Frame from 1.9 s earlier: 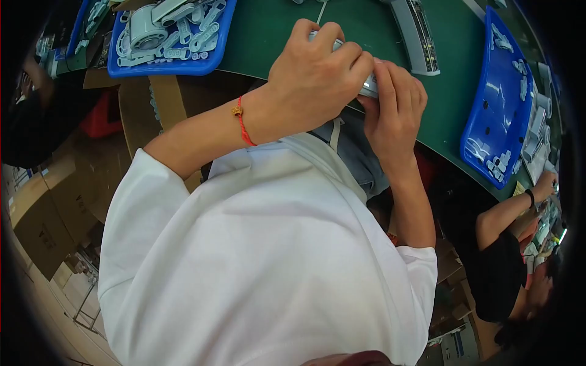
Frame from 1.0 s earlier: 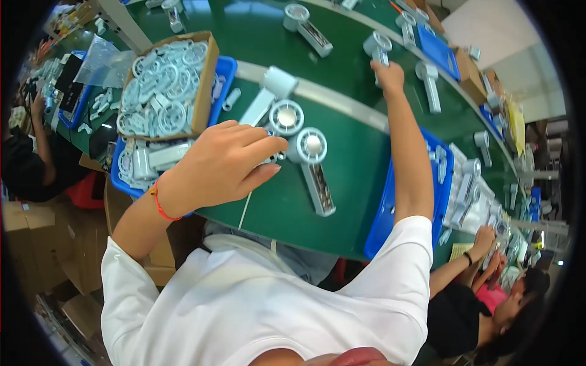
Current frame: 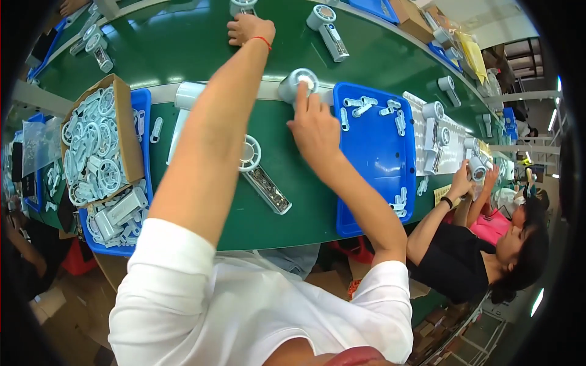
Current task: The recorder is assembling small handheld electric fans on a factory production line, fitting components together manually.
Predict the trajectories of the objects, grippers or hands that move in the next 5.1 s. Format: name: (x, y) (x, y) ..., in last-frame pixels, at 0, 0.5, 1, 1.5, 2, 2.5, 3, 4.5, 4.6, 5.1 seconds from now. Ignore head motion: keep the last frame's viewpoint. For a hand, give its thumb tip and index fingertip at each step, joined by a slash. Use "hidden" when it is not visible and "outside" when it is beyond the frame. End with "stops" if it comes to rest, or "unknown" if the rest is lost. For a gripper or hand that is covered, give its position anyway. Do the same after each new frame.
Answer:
pale blue handheld fan: (300, 96) (307, 112) stops
pale blue handheld fan: (244, 15) (239, 78) (245, 232) (251, 227) (251, 225) (262, 237) (265, 230) (247, 238) stops
small oblong plastic fan faceplate: hidden (377, 112) (279, 211) (271, 213) (269, 215) (273, 227) (274, 222) hidden hidden hidden
left hand: (260, 25)/(239, 21) (90, 28)/(116, 2) (269, 242)/(251, 192) (272, 240)/(244, 189) (271, 237)/(245, 190) (268, 246)/(260, 204) (273, 243)/(267, 204) (260, 233)/(261, 215) (256, 232)/(260, 214) (255, 228)/(256, 217)
right hand: (295, 122)/(303, 86) (390, 124)/(382, 105) (274, 225)/(275, 195) (268, 224)/(276, 201) (266, 220)/(272, 212) (275, 240)/(272, 192) (277, 226)/(273, 188) (269, 232)/(273, 212) stops

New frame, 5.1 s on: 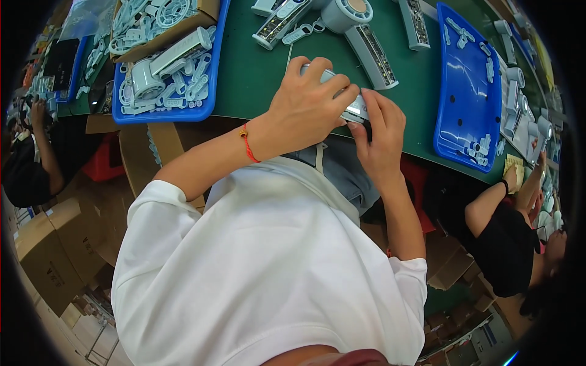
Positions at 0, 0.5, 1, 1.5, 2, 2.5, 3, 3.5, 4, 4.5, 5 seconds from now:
pale blue handheld fan: (341, 95) (338, 93) (343, 91) outside hidden hidden hidden hidden hidden hidden hidden
pale blue handheld fan: hidden hidden hidden outside outside outside (327, 10) (393, 65) (394, 66) (408, 82) (412, 84)
small oblong plastic fan faceplate: hidden hidden hidden hidden (460, 39) (406, 99) (404, 95) (384, 105) (384, 102) (389, 114) (396, 115)
left hand: (339, 112)/(348, 92) (345, 118)/(349, 92) (350, 97)/(345, 52) outside outside outside (348, 85)/(329, 39) (385, 143)/(362, 62) (374, 122)/(365, 62) (382, 135)/(377, 87) (386, 134)/(387, 85)
right hand: (354, 121)/(365, 91) (353, 120)/(367, 97) (345, 128)/(366, 91) (432, 72)/(434, 57) (464, 43)/(461, 39) (411, 113)/(408, 98) (408, 97)/(407, 77) (388, 108)/(391, 91) (387, 99)/(392, 98) (404, 104)/(396, 70) (382, 105)/(381, 70)

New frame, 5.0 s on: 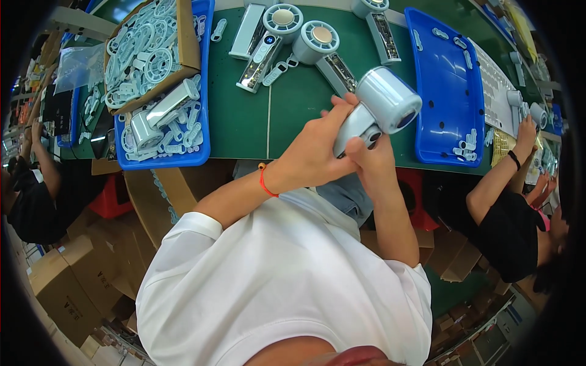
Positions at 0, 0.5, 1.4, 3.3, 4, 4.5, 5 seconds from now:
pale blue handheld fan: (375, 112) (354, 159) (317, 131) hidden outside stops
pale blue handheld fan: hidden hidden hidden hidden (253, 74) (304, 106) (322, 83)
small oblong plastic fan faceplate: (369, 137) hidden hidden hidden hidden outside hidden
small oblong plastic fan faceplate: hidden hidden hidden (441, 58) hidden hidden (407, 74)
left hand: (363, 156)/(358, 109) (330, 208)/(335, 209) (321, 137)/(325, 122) outside (277, 118)/(268, 89) (301, 159)/(302, 115) (327, 120)/(324, 96)
right hand: (352, 134)/(353, 95) (331, 150)/(342, 134) (341, 147)/(342, 121) (436, 59)/(430, 52) (395, 3)/outside outside (410, 79)/(397, 48)

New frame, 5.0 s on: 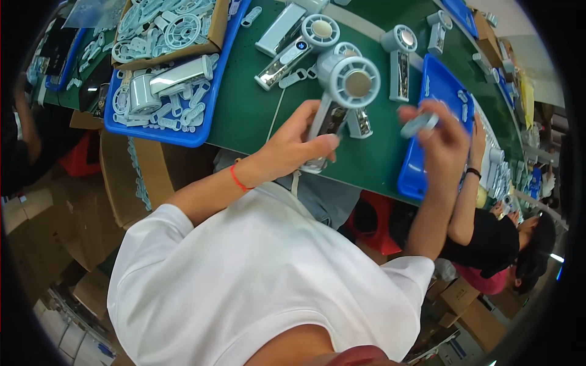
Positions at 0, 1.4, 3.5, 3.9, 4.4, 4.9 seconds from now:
pale blue handheld fan: (341, 105) (349, 120) (349, 153) (319, 150) (315, 146) (351, 131)
small oblong plastic fan faceplate: (418, 124) (346, 145) hidden hidden hidden (350, 161)
left hand: (336, 141)/(335, 117) (337, 161)/(327, 113) (290, 187)/(293, 191) (312, 172)/(323, 141) (314, 167)/(318, 143) (335, 168)/(334, 123)
right hand: (420, 130)/(418, 99) (348, 143)/(354, 140) (308, 141)/(318, 134) (327, 172)/(336, 137) (324, 168)/(333, 144) (345, 176)/(342, 139)

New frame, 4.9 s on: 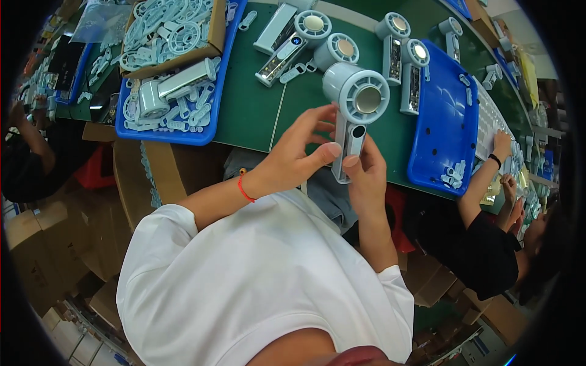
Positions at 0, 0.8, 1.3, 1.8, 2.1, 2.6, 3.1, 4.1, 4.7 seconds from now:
pale blue handheld fan: (353, 117) outside (456, 46) stops
pale blue handheld fan: hidden outside outside outside (311, 25) (306, 111) (302, 102) (310, 107) (305, 92)
small oblong plastic fan faceplate: (354, 144) outside hidden hidden hidden hidden hidden hidden hidden
small oblong plastic fan faceplate: hidden (460, 85) (456, 104) (404, 121) (387, 145) (396, 130) hidden hidden (342, 146)
left hand: (338, 151)/(334, 109) outside outside unknown
right hand: (350, 157)/(345, 125) (463, 99)/(463, 88) (455, 109)/(457, 96) (405, 121)/(412, 100) (382, 151)/(401, 122) (393, 117)/(390, 112) (401, 125)/(406, 107) (414, 125)/(417, 107) (343, 152)/(340, 138)

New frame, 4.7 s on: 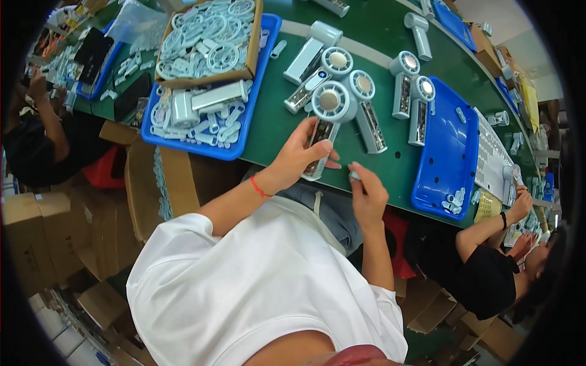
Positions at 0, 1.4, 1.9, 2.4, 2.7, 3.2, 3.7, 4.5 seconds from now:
pale blue handheld fan: (326, 124) (361, 130) (360, 133) (358, 139) (366, 146) (372, 145) (377, 148) (358, 160)
pale blue handheld fan: (331, 5) (331, 5) (331, 5) (331, 5) (331, 5) (331, 5) (331, 5) (417, 27)
small oblong plastic fan faceplate: (354, 174) (368, 155) (364, 158) (359, 165) (362, 171) (365, 167) (368, 171) (346, 172)
left hand: (332, 145)/(330, 128) (355, 174)/(345, 123) (357, 177)/(347, 122) (350, 180)/(344, 128) (355, 186)/(352, 141) (361, 185)/(359, 143) (362, 190)/(361, 142) (340, 186)/(338, 142)
right hand: (354, 179)/(353, 166) (364, 162)/(374, 148) (364, 162)/(373, 148) (361, 167)/(363, 161) (366, 165)/(367, 168) (373, 159)/(368, 159) (372, 165)/(373, 179) (423, 41)/(416, 11)

